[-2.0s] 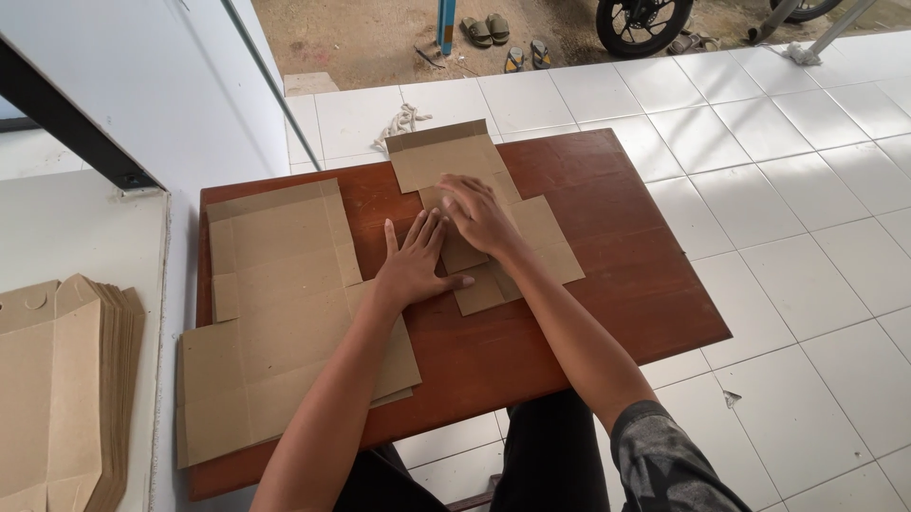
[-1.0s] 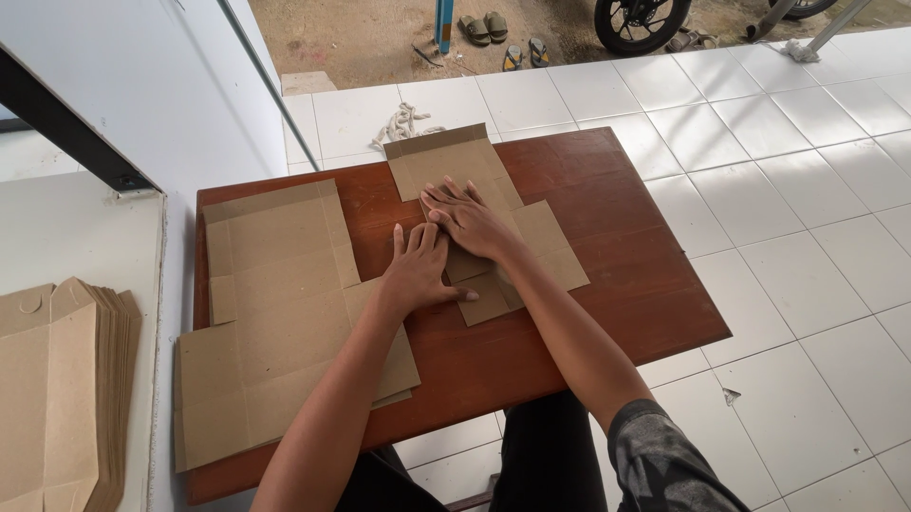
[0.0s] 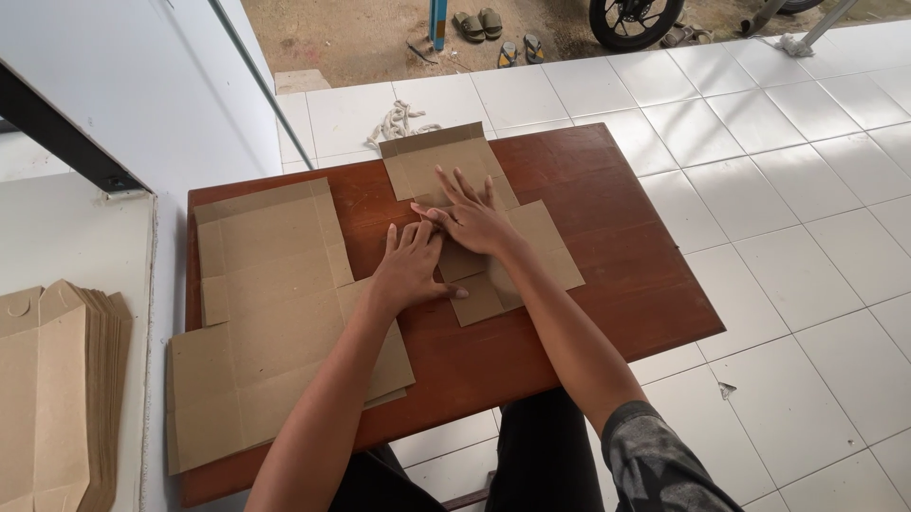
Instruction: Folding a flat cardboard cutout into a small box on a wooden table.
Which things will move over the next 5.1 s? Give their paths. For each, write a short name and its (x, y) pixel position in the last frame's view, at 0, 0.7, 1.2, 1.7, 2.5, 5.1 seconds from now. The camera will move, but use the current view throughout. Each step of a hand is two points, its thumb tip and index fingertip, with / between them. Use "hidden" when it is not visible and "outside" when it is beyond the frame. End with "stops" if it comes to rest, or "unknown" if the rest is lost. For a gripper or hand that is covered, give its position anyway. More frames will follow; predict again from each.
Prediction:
brown cardboard box cutout: (480, 222) (487, 242) (488, 242) (484, 244) (484, 246) (482, 262)
left hand: (469, 300)/(444, 240) (456, 253)/(444, 241) (415, 217)/(406, 188) (423, 225)/(426, 192) (422, 220)/(407, 200) (445, 244)/(419, 212)
right hand: (423, 212)/(414, 210) (433, 222)/(431, 215) (425, 211)/(428, 212) (428, 226)/(415, 177) (421, 234)/(410, 206) unknown

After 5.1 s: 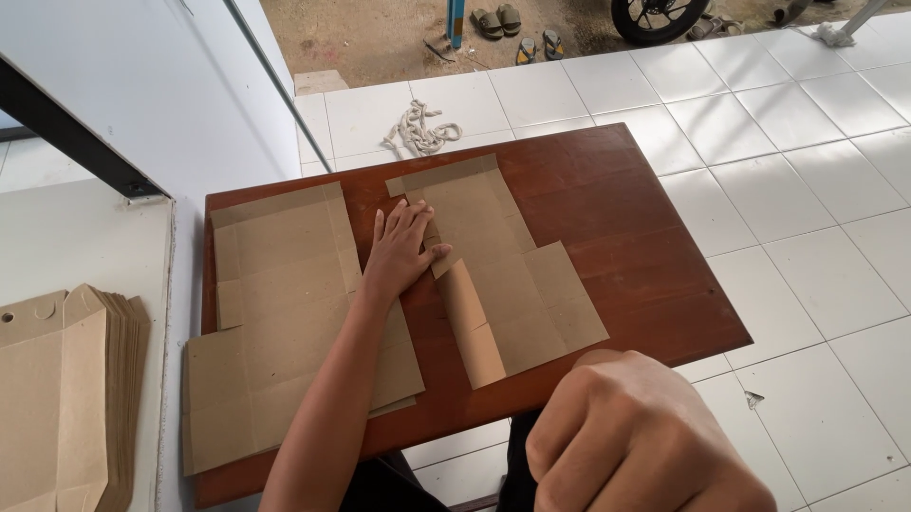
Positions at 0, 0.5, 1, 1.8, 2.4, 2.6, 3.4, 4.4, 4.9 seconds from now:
left hand: (456, 248)/(430, 215) (455, 252)/(408, 190) (455, 247)/(422, 187) (454, 231)/(431, 190) (432, 219)/(415, 192) (427, 215)/(416, 193) (435, 222)/(426, 197) stops

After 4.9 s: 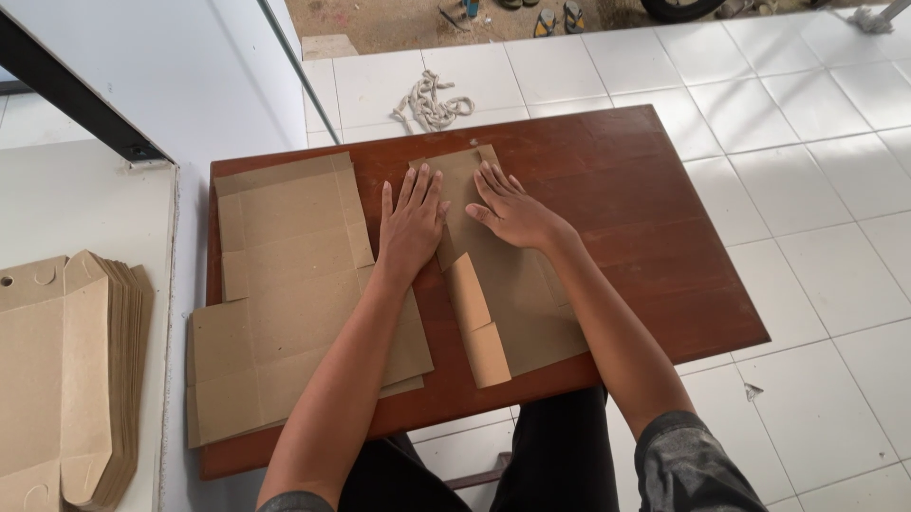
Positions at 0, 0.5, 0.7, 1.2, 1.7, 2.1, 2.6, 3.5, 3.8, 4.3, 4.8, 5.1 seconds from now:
brown cardboard box cutout: (498, 260) (500, 261) (500, 259) (492, 257) (489, 257) (488, 256) (488, 257) (477, 248) stops
left hand: (447, 205)/(439, 175) (439, 195)/(434, 169) (432, 193)/(430, 169) (424, 194)/(422, 168) (423, 195)/(422, 169) (423, 195)/(421, 169) (423, 194)/(419, 168) (413, 189)/(404, 167) stops
right hand: (466, 204)/(475, 175) (471, 209)/(477, 176) (493, 191)/(482, 179) (497, 174)/(512, 193) (496, 208)/(486, 180) (502, 231)/(485, 182) (494, 237)/(480, 157) (524, 179)/(544, 218) (512, 229)/(514, 249) (508, 245)/(539, 246) (536, 293)/(569, 297) (531, 328)/(552, 281)

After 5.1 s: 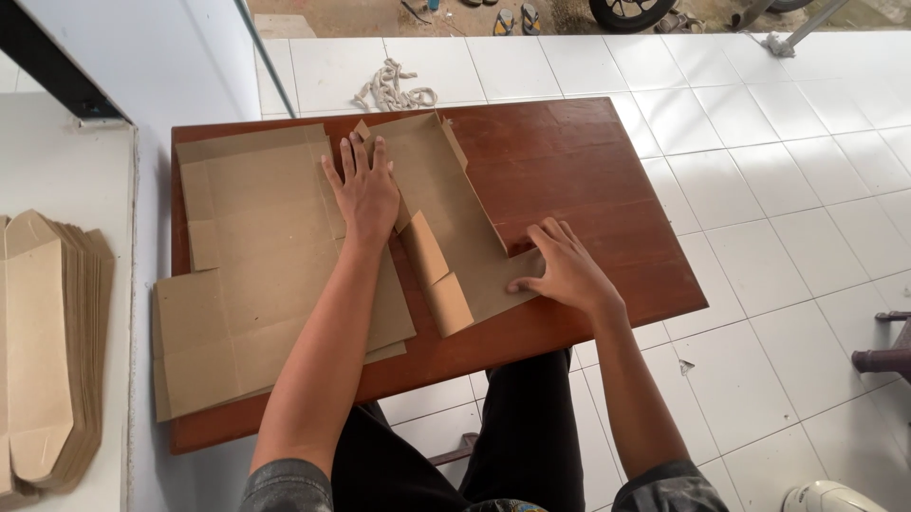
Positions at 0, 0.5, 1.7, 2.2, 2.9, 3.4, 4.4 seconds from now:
brown cardboard box cutout: (447, 218) (450, 222) (446, 224) (447, 224) (446, 223) (450, 216) (434, 158)
left hand: (388, 162)/(379, 141) (389, 164)/(384, 139) (399, 163)/(375, 139) (399, 163)/(374, 139) (399, 163)/(377, 140) (412, 153)/(399, 138) (454, 244)/(451, 173)
right hand: (506, 292)/(525, 249) (512, 320)/(528, 268) (509, 295)/(500, 292) (515, 301)/(512, 301) (528, 322)/(533, 317) (499, 270)/(477, 212) (460, 199)/(447, 168)

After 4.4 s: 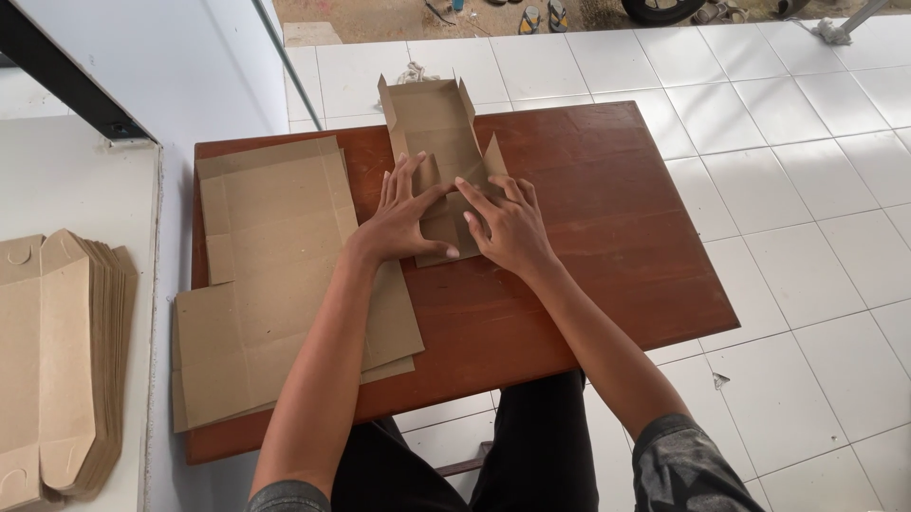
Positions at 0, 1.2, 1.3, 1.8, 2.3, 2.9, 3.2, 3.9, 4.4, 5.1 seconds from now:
brown cardboard box cutout: (444, 174) (449, 180) (450, 180) (434, 172) (426, 154) (436, 165) (433, 168) (441, 131) (433, 156) (426, 174)
left hand: (463, 261)/(461, 188) (467, 259)/(452, 170) (457, 252)/(450, 174) (392, 166)/(387, 145) (407, 163)/(380, 129) (399, 176)/(377, 132) (408, 181)/(374, 121) (415, 169)/(384, 123) (411, 163)/(377, 121) (378, 143)/(384, 122)
right hand: (470, 214)/(457, 182) (508, 193)/(500, 163) (512, 194)/(502, 166) (485, 190)/(490, 158) (480, 145)/(484, 116) (479, 180)/(476, 152) (486, 190)/(489, 111) (484, 157)/(489, 110) (458, 186)/(479, 110) (465, 183)/(460, 142)

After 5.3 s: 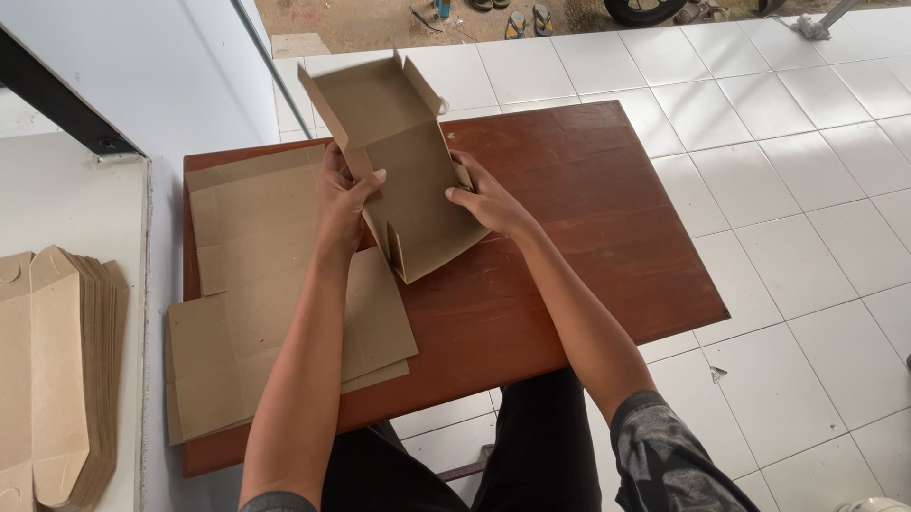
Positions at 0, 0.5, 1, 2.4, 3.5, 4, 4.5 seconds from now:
brown cardboard box cutout: (404, 164) (424, 153) (433, 157) (432, 177) (431, 189) stops
left hand: (386, 168)/(363, 138) (402, 180)/(397, 159) (414, 175)/(383, 150) (384, 164)/(375, 127) (371, 177)/(377, 134) (370, 162)/(385, 163) (361, 162)/(373, 142)
right hand: (447, 195)/(440, 152) (466, 169)/(461, 176) (462, 160)/(459, 127) (489, 151)/(490, 120) (462, 163)/(464, 132) (478, 159)/(470, 154) (478, 156)/(469, 153)

